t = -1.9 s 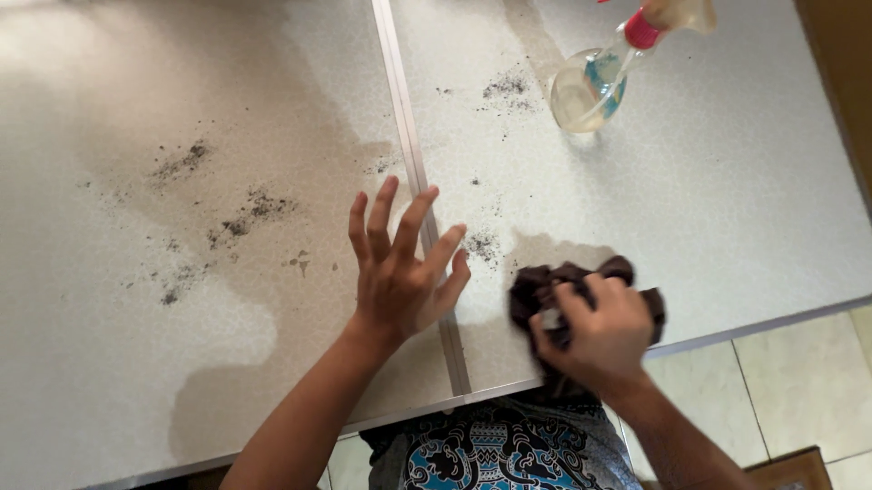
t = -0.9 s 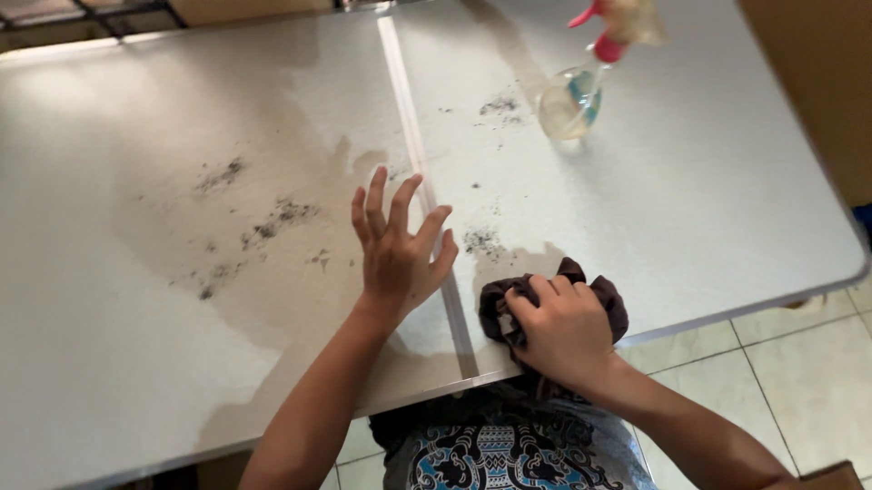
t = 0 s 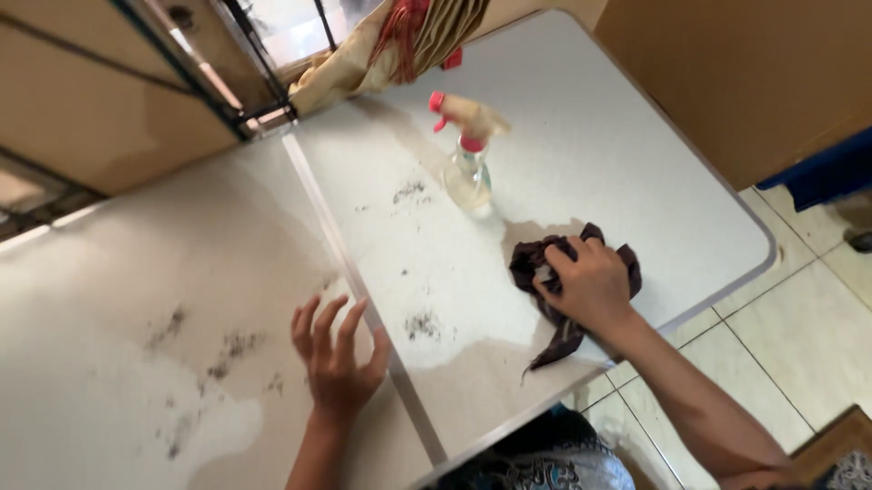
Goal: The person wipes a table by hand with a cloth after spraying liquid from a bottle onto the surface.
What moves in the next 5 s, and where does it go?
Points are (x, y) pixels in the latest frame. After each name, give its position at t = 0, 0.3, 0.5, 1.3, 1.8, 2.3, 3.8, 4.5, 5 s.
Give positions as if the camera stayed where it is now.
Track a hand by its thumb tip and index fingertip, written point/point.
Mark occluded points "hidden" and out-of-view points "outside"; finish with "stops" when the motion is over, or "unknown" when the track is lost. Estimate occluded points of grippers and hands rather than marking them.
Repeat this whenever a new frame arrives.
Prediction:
dark brown cloth: (572, 279) (631, 183) (629, 107) (578, 225) (556, 296) (479, 258) (545, 267) (545, 321) (581, 266)
left hand: (375, 328)/(361, 303) (370, 328)/(349, 309) (380, 332)/(353, 312) (371, 346)/(364, 314) (336, 352)/(350, 312) (348, 351)/(356, 318) (379, 347)/(369, 336) stops
right hand: (537, 278)/(548, 253) (595, 183)/(608, 163) (597, 105)/(615, 86) (553, 248)/(549, 222) (524, 316)/(524, 288) (450, 271)/(446, 248) (511, 276)/(518, 252) (522, 344)/(515, 319) (547, 273)/(554, 249)

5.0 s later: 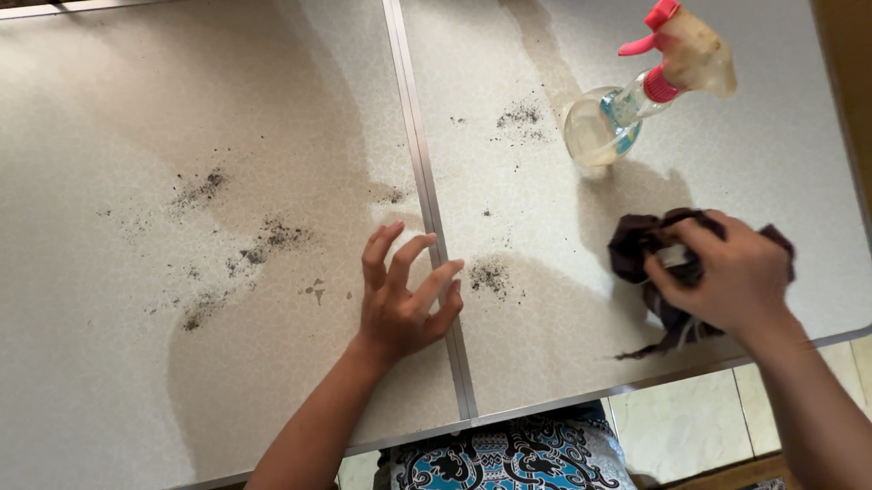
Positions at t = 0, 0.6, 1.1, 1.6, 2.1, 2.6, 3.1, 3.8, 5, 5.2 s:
dark brown cloth: (695, 265) (720, 297) (682, 301) (567, 248) (477, 186) (453, 172) (412, 126) (417, 125) (368, 17) (364, 34)
left hand: (455, 282)/(455, 268) (504, 343)/(486, 332) (694, 314)/(769, 341) (562, 262)/(566, 195) (459, 165)/(421, 123) (470, 172)/(463, 132) (444, 138)/(430, 106) (435, 141)/(439, 112) (389, 25)/outside (388, 43)/(381, 9)
right hand: (650, 259)/(669, 237) (707, 277)/(733, 266) (684, 323)/(698, 266) (675, 267)/(692, 243) (641, 252)/(661, 219) (623, 251)/(640, 220) (611, 250)/(622, 221) (575, 219)/(578, 189) (588, 212)/(597, 174) (587, 211)/(599, 173)

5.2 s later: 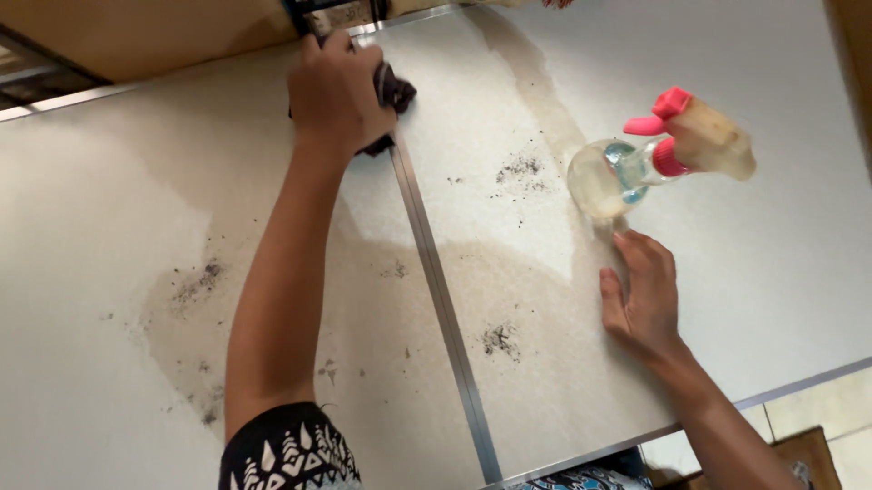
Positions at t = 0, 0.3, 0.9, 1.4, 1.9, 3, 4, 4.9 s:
dark brown cloth: (357, 98) (374, 160) (438, 441) (434, 387) (421, 332) (410, 360) stops
clear spray bottle with pink nozzle: (634, 169) (634, 169) (634, 169) (634, 169) (634, 169) (634, 169) (690, 187) (726, 268)
left hand: (383, 103)/(373, 71) (402, 177)/(390, 142) (471, 433)/(450, 427) (467, 381)/(443, 365) (467, 336)/(436, 314) (461, 354)/(438, 314) stops
right hand: (606, 273)/(617, 237) (606, 271)/(617, 238) (604, 273)/(609, 250) (605, 277)/(607, 255) (603, 279)/(603, 253) (651, 194)/(775, 104) (679, 169)/(696, 142) (666, 251)/(661, 235)

